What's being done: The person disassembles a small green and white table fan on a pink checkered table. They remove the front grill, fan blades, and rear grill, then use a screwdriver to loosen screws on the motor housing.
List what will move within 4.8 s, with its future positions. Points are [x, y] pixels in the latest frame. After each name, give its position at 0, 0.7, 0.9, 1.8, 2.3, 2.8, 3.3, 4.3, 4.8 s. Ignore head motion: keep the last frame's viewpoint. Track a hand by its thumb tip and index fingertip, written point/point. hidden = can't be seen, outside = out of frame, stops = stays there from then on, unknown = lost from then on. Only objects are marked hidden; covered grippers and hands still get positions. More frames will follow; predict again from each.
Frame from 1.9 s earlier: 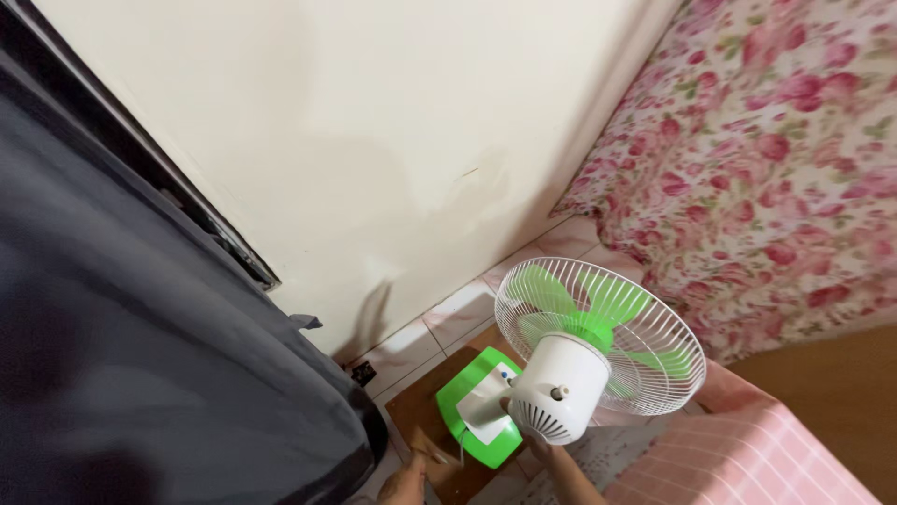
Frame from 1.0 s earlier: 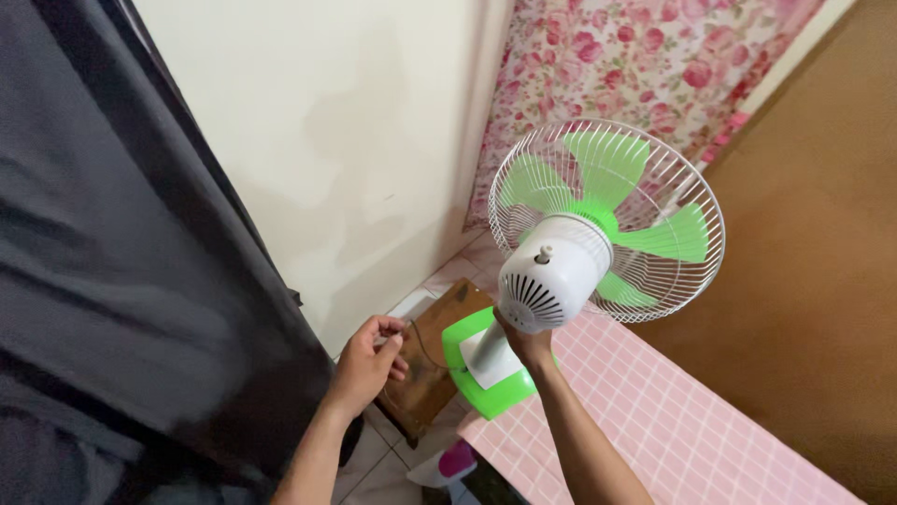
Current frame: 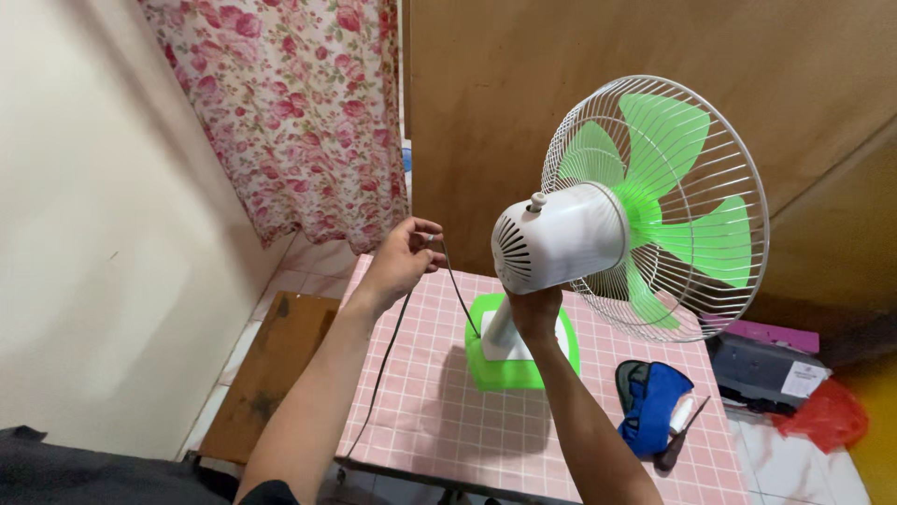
green and white table fan: [563, 245] [542, 276] [540, 280] [522, 274] [512, 267] [521, 256] [538, 245] [515, 266] [510, 268]
green five-blade fan propeller: [638, 212] [605, 265] [603, 270] [587, 260] [579, 257] [576, 269] [564, 278] [539, 307] [530, 308]
small white blade cap: hidden hidden hidden [607, 262] [596, 255] [593, 274] [573, 292] [547, 323] [535, 326]
left hand: [429, 251]/[436, 231] [468, 250]/[465, 241] [465, 261]/[458, 251] [506, 326]/[467, 302] [543, 292]/[514, 281] [542, 285]/[523, 274] [547, 275]/[534, 262] [507, 337]/[496, 326] [497, 324]/[489, 313]
right hand: [499, 275]/[523, 256] [505, 294]/[511, 285] [504, 298]/[509, 287] [578, 339]/[580, 326] [615, 279]/[620, 248] [611, 288]/[615, 267] [590, 298]/[598, 280] [537, 346]/[541, 338] [530, 355]/[534, 352]

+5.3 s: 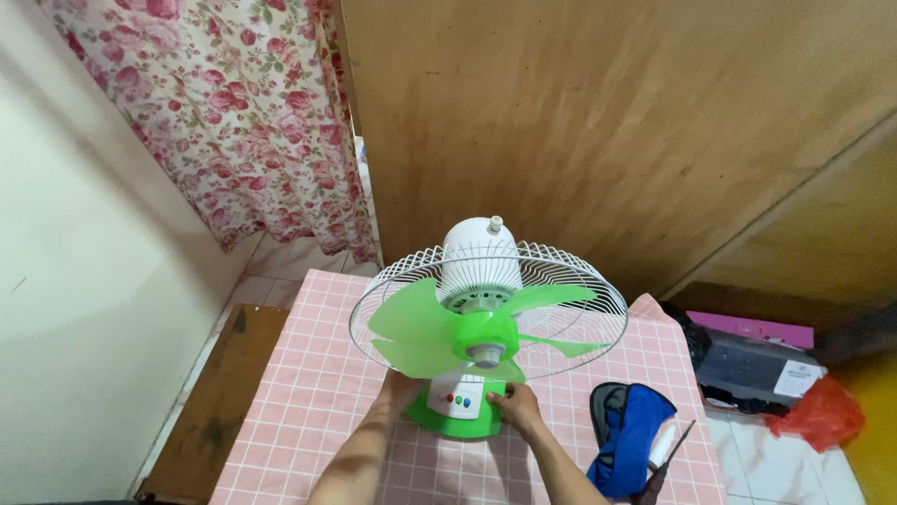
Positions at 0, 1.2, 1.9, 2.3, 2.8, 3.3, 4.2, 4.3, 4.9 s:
green five-blade fan propeller: [485, 337] [489, 336] [492, 320] [488, 323] [487, 323] [486, 328] stops
left hand: [432, 365]/[433, 355] [467, 415]/[457, 370] [473, 352]/[470, 306] [470, 342]/[468, 304] [468, 339]/[463, 306] [480, 356]/[452, 322] [479, 380]/[468, 360] stops
right hand: [488, 393]/[496, 393] [506, 416]/[524, 394] [469, 350]/[501, 363] [470, 353]/[488, 365] [467, 346]/[490, 365] [493, 377]/[500, 362] [494, 379]/[502, 357] stops

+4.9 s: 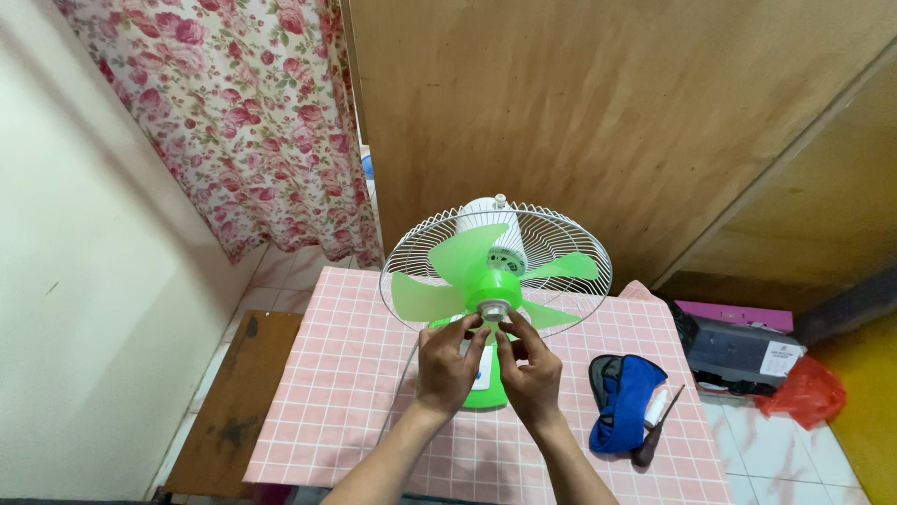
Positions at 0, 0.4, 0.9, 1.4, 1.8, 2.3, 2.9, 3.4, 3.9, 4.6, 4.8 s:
small white blade cap: [493, 311] [493, 313] [491, 322] [451, 367] [393, 374] [357, 342] [352, 340] stops
left hand: [488, 334]/[481, 319] [488, 332]/[481, 316] [485, 340]/[479, 327] [444, 382]/[441, 373] [386, 384]/[386, 382] [352, 350]/[348, 341] [347, 349]/[347, 339] [354, 357]/[351, 337] [417, 372]/[407, 340] [489, 322]/[472, 290] [489, 324]/[472, 296]
right hand: [499, 336]/[509, 314] [500, 336]/[508, 317] [499, 346]/[502, 330] [461, 381]/[462, 370] [405, 383]/[406, 376] [367, 353]/[370, 346] [363, 352]/[361, 339] [364, 370]/[367, 353] [478, 371]/[484, 347] [505, 316]/[523, 290] [502, 321]/[518, 299]

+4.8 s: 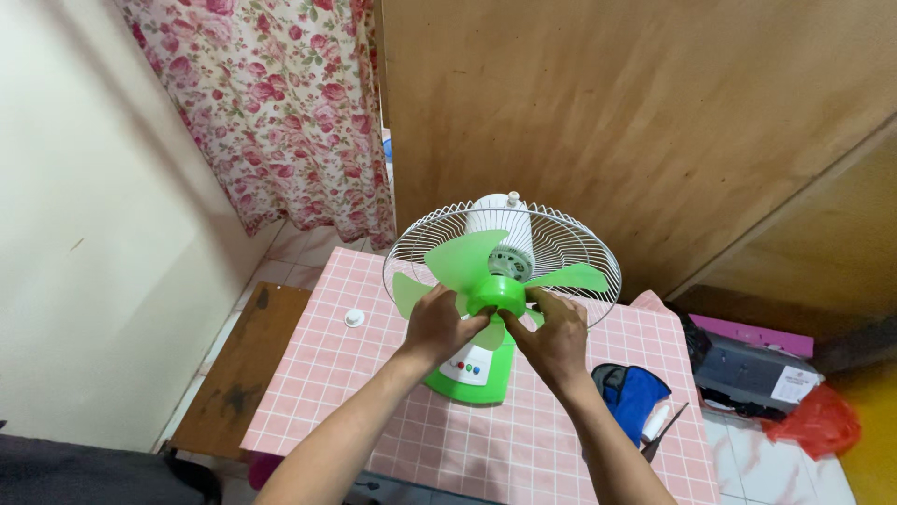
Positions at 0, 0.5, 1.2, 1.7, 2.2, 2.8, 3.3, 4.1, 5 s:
green five-blade fan propeller: [496, 297] [491, 308] [432, 410] [354, 387] [341, 356] [336, 330] [378, 268] [375, 280] [353, 294]
small white blade cap: [355, 317] [355, 317] [355, 317] [355, 317] [355, 317] hidden hidden [331, 337] [312, 367]
left hand: [490, 316]/[475, 286] [487, 326]/[471, 296] [431, 421]/[418, 409] [351, 388]/[340, 389] [338, 357]/[324, 363] [336, 329]/[325, 333] [336, 298]/[331, 278] [344, 344]/[332, 329] [335, 365]/[310, 329]
right hand: [504, 314]/[522, 294] [500, 325]/[519, 306] [455, 431]/[460, 400] [381, 422]/[376, 371] [376, 385]/[364, 345] [372, 350]/[364, 318] [399, 303]/[403, 274] [395, 312]/[401, 282] [384, 320]/[387, 287]

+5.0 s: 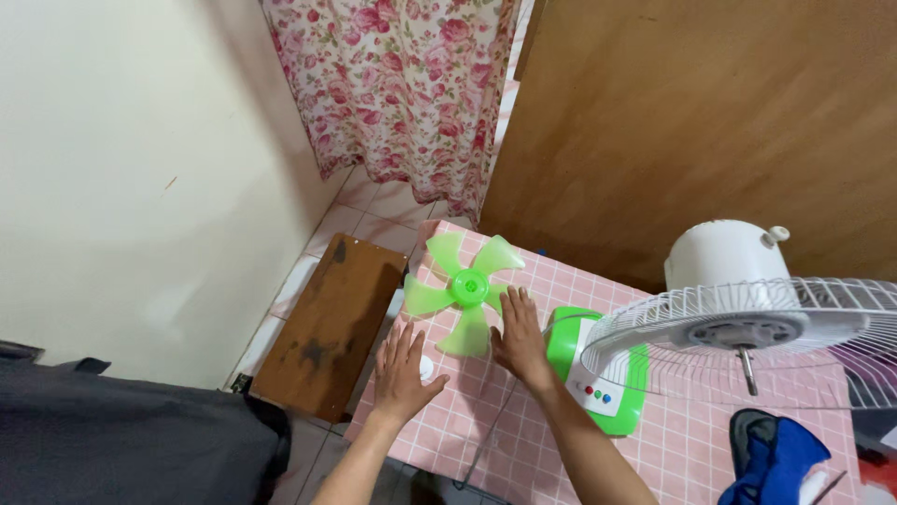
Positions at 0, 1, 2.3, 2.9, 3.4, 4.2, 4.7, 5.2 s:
gray plastic grill lock nut: [741, 341] [741, 341] [722, 339] [728, 339] [724, 337] [727, 340] [725, 334] [719, 334]
left hand: [444, 379]/[419, 332] [692, 395]/[681, 371] [579, 322]/[597, 284] [577, 327]/[591, 287] [583, 336]/[595, 296] [681, 377]/[698, 346] [691, 371]/[702, 345] [674, 373]/[696, 353]
right hand: [496, 331]/[505, 294] [737, 390]/[737, 370] [690, 338]/[739, 331] [696, 363]/[756, 338] [708, 356]/[729, 338] [722, 369]/[738, 366] [718, 360]/[693, 378] [718, 363]/[695, 383]

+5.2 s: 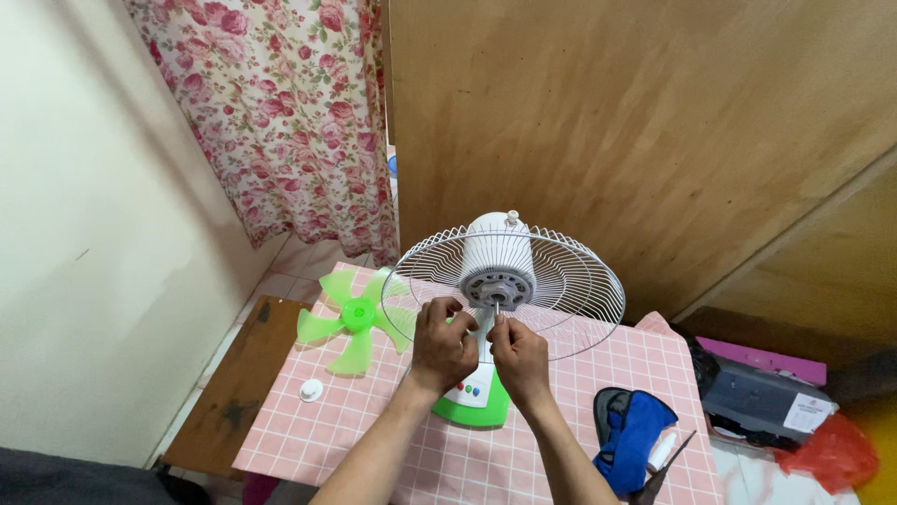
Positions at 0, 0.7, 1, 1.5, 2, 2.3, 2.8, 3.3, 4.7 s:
left hand: [466, 329]/[471, 308] [469, 322]/[476, 297] [475, 320]/[485, 289] [477, 320]/[482, 286] [474, 326]/[478, 292] [473, 329]/[474, 296] [473, 329]/[473, 293] [477, 333]/[477, 305] [481, 327]/[474, 294]
right hand: [496, 316]/[491, 337] [526, 311]/[517, 299] [518, 313]/[508, 311] [521, 310]/[511, 306] [522, 313]/[513, 302] [528, 315]/[518, 304] [524, 317]/[511, 310] [532, 317]/[517, 308] [534, 318]/[514, 307]

